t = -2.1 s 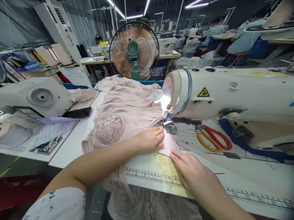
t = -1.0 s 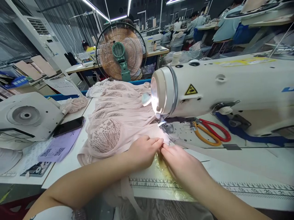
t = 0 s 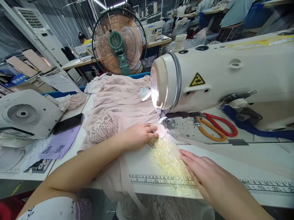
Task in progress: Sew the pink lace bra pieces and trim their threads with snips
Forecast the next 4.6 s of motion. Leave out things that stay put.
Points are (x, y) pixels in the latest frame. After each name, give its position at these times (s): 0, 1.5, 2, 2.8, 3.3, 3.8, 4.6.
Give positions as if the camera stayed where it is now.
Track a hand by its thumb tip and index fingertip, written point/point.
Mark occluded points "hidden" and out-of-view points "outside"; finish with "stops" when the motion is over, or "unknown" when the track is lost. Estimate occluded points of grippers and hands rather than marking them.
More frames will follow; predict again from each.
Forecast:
pink lace bra piece: (119, 131) (110, 139) (114, 165) (130, 150) (128, 152) (129, 153) (131, 149)
left hand: (151, 138)/(158, 136) (130, 136)/(136, 130) unknown
right hand: (194, 169)/(179, 157) (116, 193)/(115, 179) (166, 219)/(157, 214) (162, 159)/(153, 149) (160, 145)/(150, 140) (177, 159)/(162, 149) (177, 155)/(165, 145)

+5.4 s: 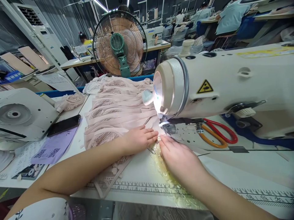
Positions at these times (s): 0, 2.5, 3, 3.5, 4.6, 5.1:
pink lace bra piece: (117, 139) (120, 129) (126, 111) stops
pink lace bra piece: hidden hidden outside outside (119, 142) (120, 139)
left hand: (152, 141)/(158, 139) (106, 138)/(110, 128) outside outside (162, 147)/(158, 133) (164, 142)/(158, 129)

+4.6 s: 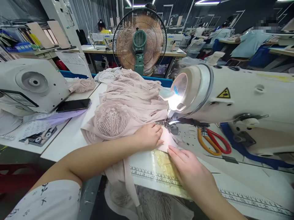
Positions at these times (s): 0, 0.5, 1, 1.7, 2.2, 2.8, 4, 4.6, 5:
pink lace bra piece: (125, 130) (126, 128) (127, 127) (124, 123) (125, 123) (123, 122) (123, 127) (125, 121) (124, 121)
left hand: (164, 142)/(162, 130) (166, 138)/(162, 127) (156, 145)/(164, 140) (152, 134)/(159, 133) (153, 134)/(159, 134) (153, 133)/(159, 134) (152, 133)/(159, 136) (151, 128)/(158, 130) (150, 124)/(155, 124)

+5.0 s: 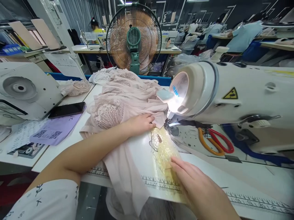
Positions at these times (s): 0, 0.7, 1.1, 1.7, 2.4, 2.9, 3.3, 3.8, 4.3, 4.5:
pink lace bra piece: (122, 124) (114, 153) (123, 147) (128, 147) (128, 151) (128, 150) (129, 149) (127, 142) (120, 131) (119, 128)
left hand: (149, 127)/(154, 126) (102, 136)/(108, 132) (120, 119)/(122, 120) (159, 117)/(156, 115) (162, 145)/(160, 134) (164, 147)/(164, 134) (164, 146)/(164, 133) (161, 138)/(162, 127) (159, 143)/(162, 143) (158, 138)/(161, 138)
right hand: (180, 178)/(168, 166) (173, 196)/(172, 208) (174, 149)/(169, 151) (160, 146)/(153, 142) (176, 158)/(165, 149) (184, 163)/(167, 152) (184, 163)/(167, 149) (180, 155)/(166, 142) (182, 154)/(166, 140) (179, 151)/(164, 136)

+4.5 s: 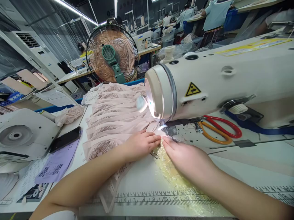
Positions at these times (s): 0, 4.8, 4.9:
pink lace bra piece: (116, 145) (119, 127) (119, 127)
left hand: (156, 145)/(161, 144) (166, 163)/(166, 152) (165, 159)/(161, 145)
right hand: (183, 153)/(164, 140) (166, 154)/(161, 149) (185, 161)/(172, 155)

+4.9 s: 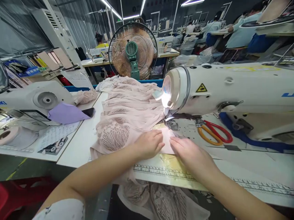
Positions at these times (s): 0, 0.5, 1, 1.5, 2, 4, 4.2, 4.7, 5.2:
pink lace bra piece: (126, 142) (128, 137) (128, 134) (128, 132) (127, 130) (125, 134) (124, 133) (135, 146) (129, 146)
left hand: (165, 144)/(163, 135) (171, 142)/(164, 130) (169, 138)/(164, 127) (164, 136)/(162, 136) (163, 136)/(165, 135) (152, 124)/(156, 123) (148, 125)/(153, 122) (119, 147)/(126, 140) (114, 121)/(113, 124)
right hand: (180, 149)/(170, 144) (188, 160)/(171, 153) (183, 156)/(167, 147) (175, 152)/(163, 146) (169, 149)/(160, 146) (137, 188)/(140, 176) (125, 178)/(128, 169) (175, 185)/(167, 183) (180, 141)/(175, 144)

